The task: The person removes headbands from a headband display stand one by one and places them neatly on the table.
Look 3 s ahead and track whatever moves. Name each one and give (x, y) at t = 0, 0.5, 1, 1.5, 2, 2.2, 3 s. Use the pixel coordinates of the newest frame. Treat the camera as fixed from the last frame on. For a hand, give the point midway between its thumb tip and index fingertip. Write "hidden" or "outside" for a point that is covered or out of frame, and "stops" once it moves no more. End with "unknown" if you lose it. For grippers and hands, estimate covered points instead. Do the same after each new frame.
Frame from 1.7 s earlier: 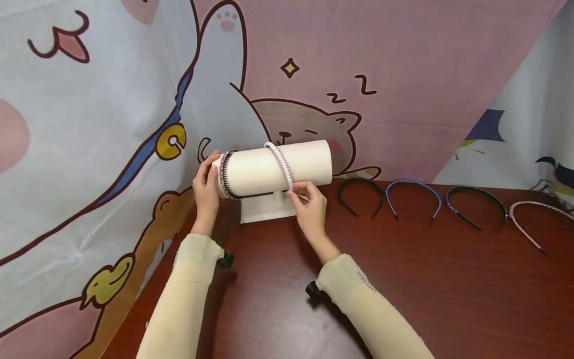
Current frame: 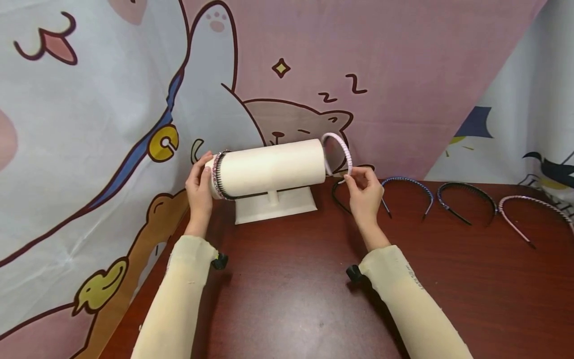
pale pink wrapped headband: (341, 141) (355, 146) (367, 150) (375, 156) (381, 163) (382, 165) (388, 181)
right hand: (356, 173) (374, 176) (387, 182) (399, 190) (406, 197) (408, 200) (418, 209)

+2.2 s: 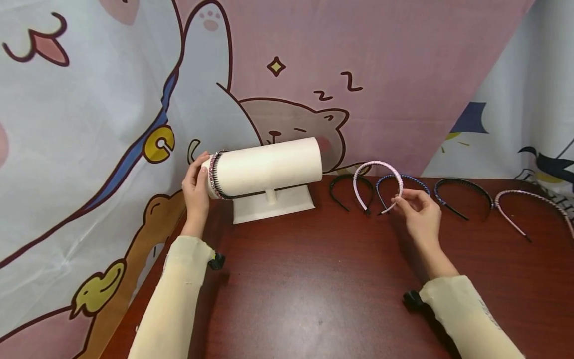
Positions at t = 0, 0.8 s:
pale pink wrapped headband: (378, 163) (385, 178)
right hand: (405, 196) (414, 206)

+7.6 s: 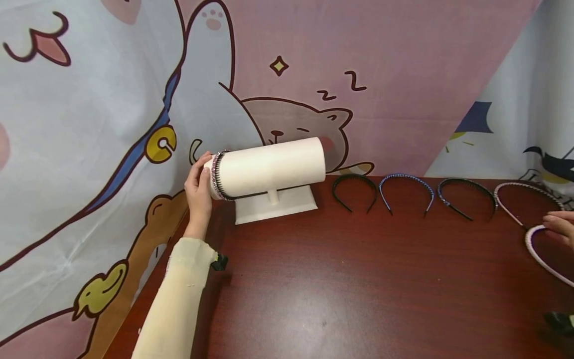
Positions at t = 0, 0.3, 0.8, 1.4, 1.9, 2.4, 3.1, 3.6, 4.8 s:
right hand: (558, 217) (533, 212) (492, 209) (445, 203) (394, 194) (338, 197) (256, 210) (231, 195) (241, 184)

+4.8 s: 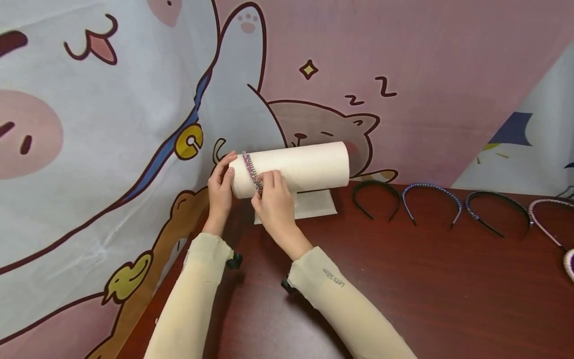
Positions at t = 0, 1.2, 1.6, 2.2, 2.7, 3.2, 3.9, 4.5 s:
black toothed headband with pink beads: (251, 171) (285, 161) (309, 155) (347, 142) (386, 153) (419, 181) (495, 210) (518, 232)
right hand: (265, 185) (297, 183) (321, 180) (360, 171) (406, 174) (453, 195) (529, 222) (562, 241)

